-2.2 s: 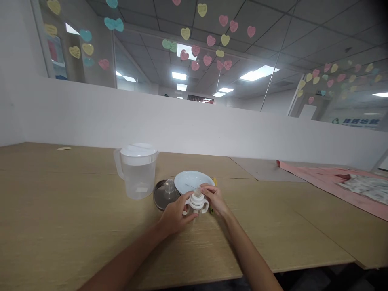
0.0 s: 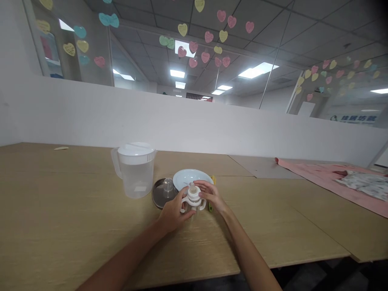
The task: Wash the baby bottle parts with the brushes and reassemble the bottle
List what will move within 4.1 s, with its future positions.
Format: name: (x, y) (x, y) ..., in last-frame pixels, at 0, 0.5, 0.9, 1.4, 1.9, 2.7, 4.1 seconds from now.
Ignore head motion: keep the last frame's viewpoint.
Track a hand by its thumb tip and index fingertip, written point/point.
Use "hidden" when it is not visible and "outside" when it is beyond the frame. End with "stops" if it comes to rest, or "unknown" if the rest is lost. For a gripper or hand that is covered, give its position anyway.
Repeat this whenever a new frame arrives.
clear dome bottle cap: (168, 186) (168, 186) (168, 186) (168, 186) (168, 186) (168, 186) (165, 178)
left hand: (194, 211)/(189, 189) (194, 211)/(189, 190) (195, 211)/(189, 190) (194, 211)/(190, 194) (195, 207)/(192, 193) (193, 206)/(191, 192) (169, 183)/(164, 176)
right hand: (199, 195)/(195, 184) (196, 194)/(196, 191) (202, 195)/(200, 197) (196, 203)/(195, 201) (196, 196)/(195, 186) (190, 197)/(190, 192) (188, 198)/(195, 178)

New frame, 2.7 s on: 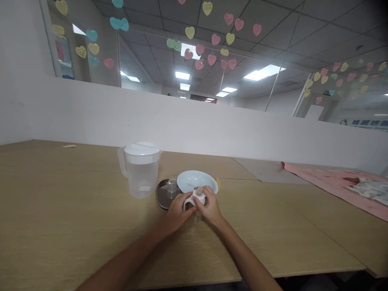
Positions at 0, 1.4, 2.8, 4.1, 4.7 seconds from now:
clear dome bottle cap: (172, 187) (169, 178) (198, 192) (199, 192) (202, 193)
left hand: (197, 207)/(195, 193) (173, 184)/(168, 176) (190, 211)/(190, 190) (186, 210)/(193, 190) (188, 206)/(195, 194)
right hand: (194, 198)/(194, 193) (192, 199)/(199, 179) (193, 198)/(199, 184) (194, 195)/(200, 183) (199, 197)/(202, 182)

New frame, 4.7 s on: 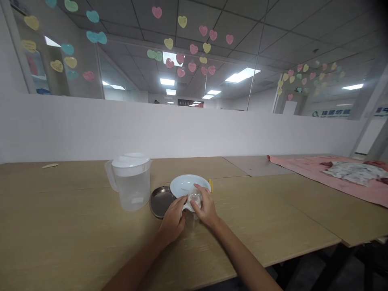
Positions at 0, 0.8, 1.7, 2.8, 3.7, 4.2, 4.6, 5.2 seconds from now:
clear dome bottle cap: (195, 196) (201, 196) (203, 185) hidden (185, 193) stops
left hand: (184, 212)/(189, 198) (195, 220)/(193, 199) (194, 219)/(191, 197) (194, 220)/(190, 199) (199, 222)/(199, 205) (200, 222)/(198, 203) (200, 221)/(198, 204) (198, 222)/(197, 208)
right hand: (192, 201)/(195, 185) (198, 199)/(200, 187) (204, 190)/(207, 178) (197, 200)/(194, 201) (193, 205)/(190, 197) (204, 197)/(200, 183) (199, 203)/(201, 182) (193, 204)/(194, 194)

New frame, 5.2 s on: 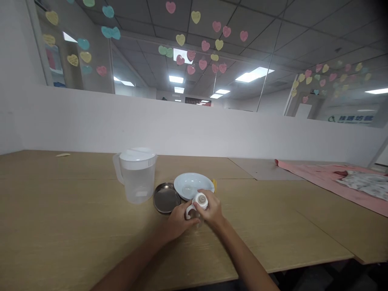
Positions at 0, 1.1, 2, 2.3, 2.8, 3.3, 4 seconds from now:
white bottle collar with nipple: (201, 200) (221, 184) (216, 183) (208, 187) (206, 190) (208, 190) (211, 189)
right hand: (196, 203)/(197, 193) (215, 183)/(222, 177) (214, 182)/(215, 178) (210, 185)/(206, 184) (209, 186)/(205, 190) unknown

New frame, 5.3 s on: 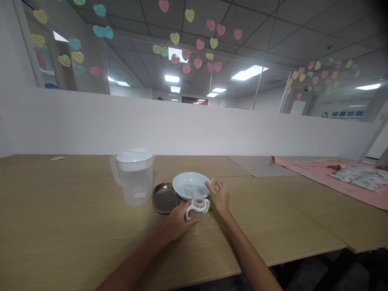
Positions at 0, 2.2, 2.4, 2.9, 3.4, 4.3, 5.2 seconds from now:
translucent pitcher with white lid: (135, 176) (136, 175) (147, 171) (156, 177) (154, 177) (168, 176) (136, 175)
left hand: (200, 221)/(198, 202) (150, 184)/(118, 177) (153, 185)/(130, 173) (156, 189)/(149, 175) (156, 189)/(149, 176) (165, 194)/(151, 177) (149, 184)/(118, 179)

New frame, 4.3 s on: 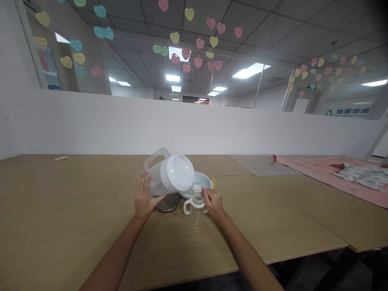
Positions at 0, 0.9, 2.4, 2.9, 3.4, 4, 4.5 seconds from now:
translucent pitcher with white lid: (169, 175) (137, 174) (134, 174) stops
yellow sponge brush with green handle: (214, 185) (214, 185) hidden (219, 172) (202, 178) (201, 181) (206, 176)
thin bottle straw with white weight: hidden hidden (190, 183) (190, 180) (190, 177) (186, 173) (174, 182)
left hand: (165, 192)/(151, 176) (150, 183)/(119, 178) (186, 187)/(191, 184) (189, 177)/(187, 164) (192, 171)/(186, 160) (187, 165)/(181, 157) (171, 174)/(174, 167)

